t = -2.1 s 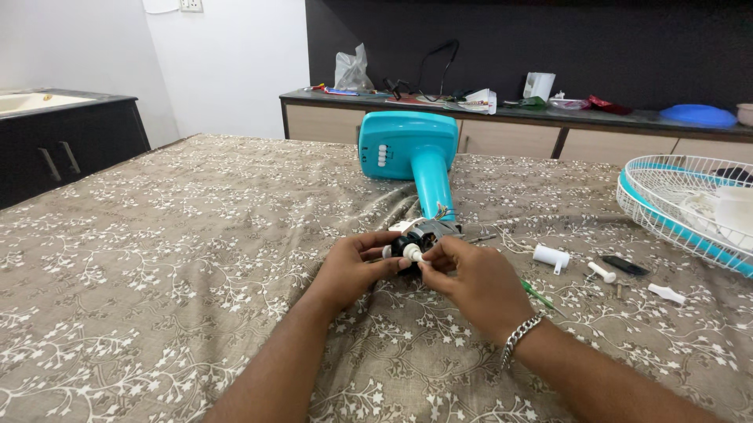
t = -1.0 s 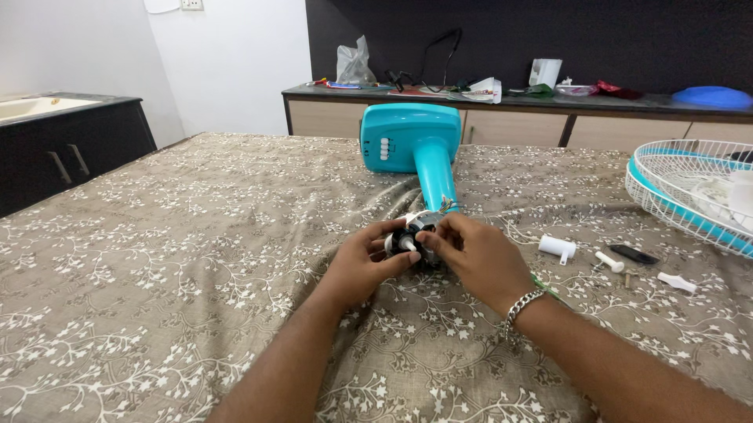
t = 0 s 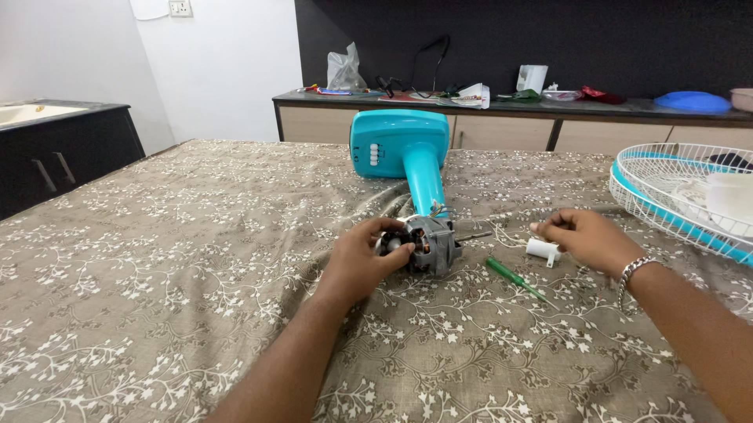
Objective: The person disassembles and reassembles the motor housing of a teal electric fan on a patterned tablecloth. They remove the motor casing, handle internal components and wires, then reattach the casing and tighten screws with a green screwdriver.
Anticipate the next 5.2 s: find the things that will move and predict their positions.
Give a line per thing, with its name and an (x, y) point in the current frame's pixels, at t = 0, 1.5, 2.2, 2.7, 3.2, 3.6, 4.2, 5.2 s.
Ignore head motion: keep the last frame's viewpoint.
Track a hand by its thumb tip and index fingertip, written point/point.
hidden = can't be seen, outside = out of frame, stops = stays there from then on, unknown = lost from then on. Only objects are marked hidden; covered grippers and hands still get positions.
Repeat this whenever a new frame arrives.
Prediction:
grey metal fan motor: (428, 246) (430, 247) (431, 245) (424, 230) (427, 235) stops
black gearbox cover: hidden (615, 252) (464, 212) (406, 244) (399, 260) (397, 256) (394, 248) (388, 251)
left hand: (410, 250)/(400, 228) (411, 255)/(398, 235) (379, 231)/(377, 230) (401, 260)/(401, 235) (395, 277)/(392, 252) (394, 270)/(391, 248) (395, 264)/(392, 239) (396, 268)/(392, 235)
right hand: (538, 230)/(544, 238) (613, 260)/(628, 251) (479, 224)/(479, 217) (429, 267)/(427, 259) (423, 278)/(426, 263) (421, 283)/(422, 267) (420, 283)/(408, 252) (418, 281)/(419, 270)

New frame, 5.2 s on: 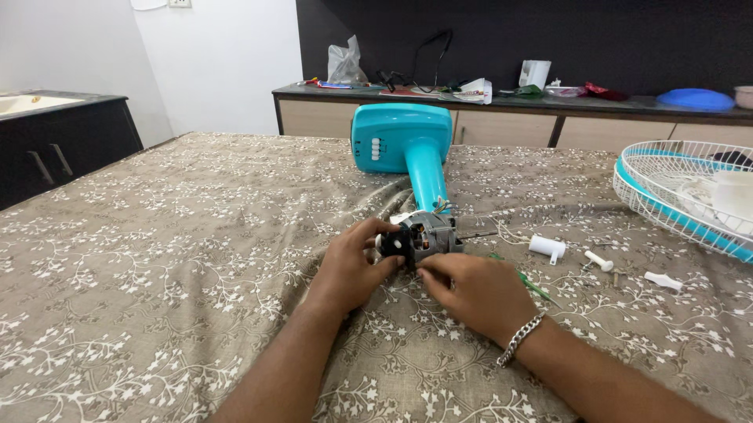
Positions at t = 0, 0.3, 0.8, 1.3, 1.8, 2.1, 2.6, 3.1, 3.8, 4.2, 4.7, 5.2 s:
small metal screw: hidden hidden (590, 266) (590, 266) (590, 266) (590, 266) (590, 266) (590, 266) (596, 268) (554, 257) (488, 240) (457, 251)
left hand: (401, 263)/(397, 229) (404, 262)/(402, 228) (403, 263)/(406, 228) (403, 264)/(406, 229) (403, 263)/(407, 229) (403, 263)/(406, 228) (402, 264)/(405, 228) (401, 263)/(404, 228) (403, 264)/(406, 229) (400, 264)/(394, 219) (413, 247)/(406, 229) (441, 266)/(450, 251)
right hand: (423, 276)/(424, 265) (480, 232)/(487, 235) (597, 254)/(612, 255) (604, 247)/(606, 250) (611, 247)/(623, 254) (633, 266)/(648, 274) (623, 267)/(627, 266) (596, 269)/(593, 265) (598, 272)/(603, 270) (595, 256)/(597, 259) (492, 244)/(491, 249) (459, 255)/(473, 254)

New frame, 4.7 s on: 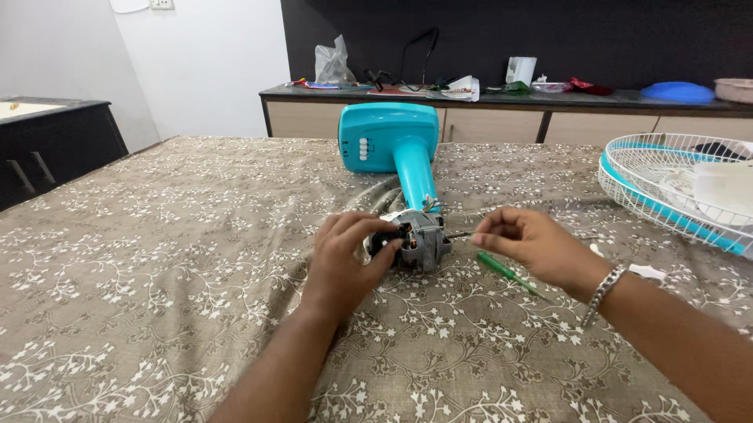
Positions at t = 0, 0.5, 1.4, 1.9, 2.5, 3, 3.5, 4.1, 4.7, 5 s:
grey metal fan motor: (420, 240) (419, 238) (419, 238) (419, 238) (419, 238) (419, 238) (412, 239) (405, 225) (408, 235) (407, 235)
green screwdriver: (508, 274) (508, 274) (508, 274) (508, 274) (508, 274) (496, 239) (460, 226) (440, 236) (436, 242) (441, 236)
white plastic knob pin: (591, 255) (591, 255) (597, 255) (571, 254) stops
small metal screw: (473, 237) (442, 249) hidden hidden hidden hidden hidden hidden hidden hidden
left hand: (398, 247)/(390, 230) (426, 265)/(435, 250) (356, 211)/(356, 213) (362, 215)/(360, 212) (371, 227)/(368, 215) (376, 232)/(372, 224) (390, 240)/(386, 226) (398, 246)/(403, 231) (371, 240)/(364, 198) (391, 259)/(389, 223)
right hand: (477, 242)/(476, 247) (444, 254)/(458, 252) (592, 245)/(600, 242) (575, 239)/(571, 231) (545, 235)/(545, 229) (496, 251)/(498, 243) (431, 239)/(428, 237) (411, 245)/(406, 239) (407, 249)/(407, 237) (408, 248)/(412, 238)

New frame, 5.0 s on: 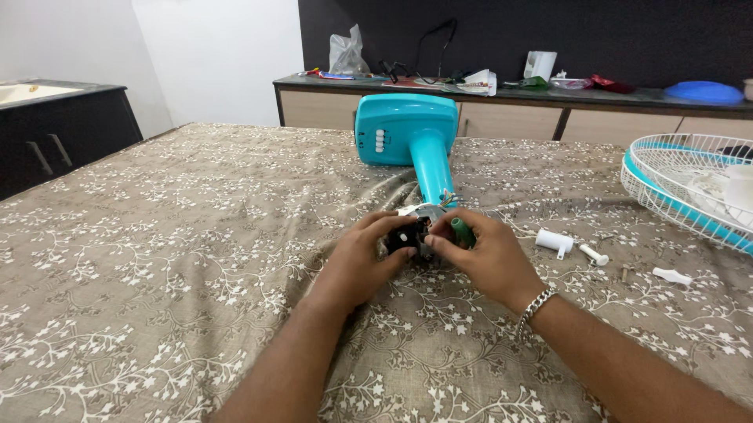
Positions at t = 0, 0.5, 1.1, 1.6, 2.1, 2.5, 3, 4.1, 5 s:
green screwdriver: (464, 233) (466, 229) (438, 226) (434, 220) (442, 221) (476, 206) (459, 231) (460, 244) (446, 236)
right hand: (431, 242)/(434, 233) (432, 248)/(434, 239) (433, 235)/(424, 227) (429, 230)/(421, 224) (418, 231)/(423, 223) (480, 172)/(474, 197) (447, 241)/(453, 227) (448, 250)/(456, 243) (453, 248)/(451, 205)

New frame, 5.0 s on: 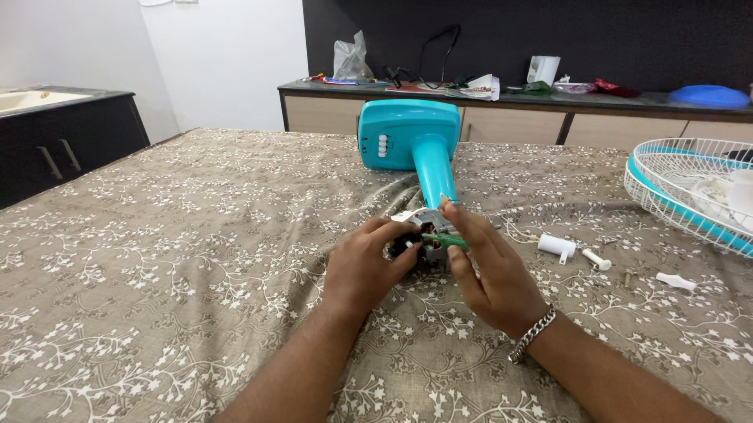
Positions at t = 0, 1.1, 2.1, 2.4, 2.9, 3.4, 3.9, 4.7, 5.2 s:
green screwdriver: (445, 240) (422, 243) (422, 240) (433, 242) (474, 234) (503, 211) (604, 215) (587, 228) (567, 204)
left hand: (416, 250)/(412, 228) (414, 252)/(404, 227) (413, 251)/(405, 228) (414, 252)/(404, 228) (417, 253)/(407, 226) (411, 238)/(402, 232) (408, 236)/(400, 233) (392, 224)/(390, 222) (386, 244)/(376, 221)
right hand: (450, 252)/(448, 209) (434, 271)/(420, 243) (436, 272)/(423, 243) (441, 266)/(435, 228) (455, 244)/(461, 230) (476, 211)/(477, 217) (585, 234)/(591, 230) (572, 243)/(584, 243) (545, 216)/(547, 222)

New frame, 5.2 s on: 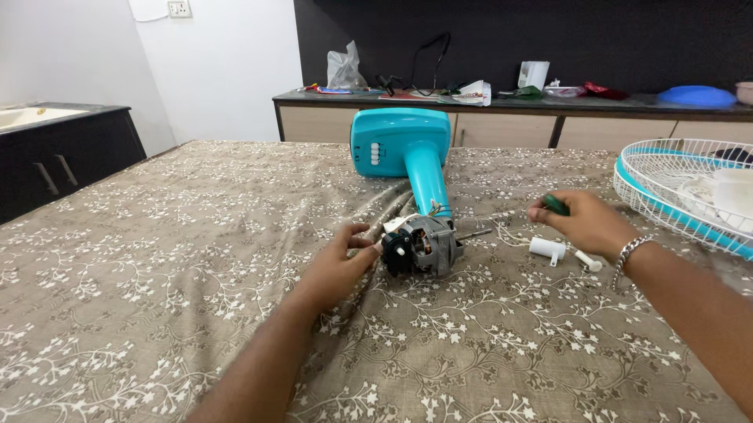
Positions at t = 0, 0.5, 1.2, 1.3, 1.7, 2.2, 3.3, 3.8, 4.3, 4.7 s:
green screwdriver: (555, 206) (471, 218) (426, 267) (426, 269) (422, 272) (414, 273) (442, 266) (427, 274) stops
left hand: (378, 249)/(368, 226) (396, 289)/(403, 231) (402, 280)/(407, 229) (402, 281)/(409, 231) (402, 278)/(407, 230) (403, 281)/(410, 228) (402, 287)/(406, 234) (401, 282)/(403, 232) stops
right hand: (534, 218)/(537, 223) (446, 225)/(437, 231) (404, 276)/(406, 273) (404, 276)/(405, 273) (404, 277)/(403, 273) (408, 277)/(402, 268) (422, 270)/(420, 262) (411, 280)/(406, 269) (407, 279)/(404, 267) (401, 276)/(408, 265)

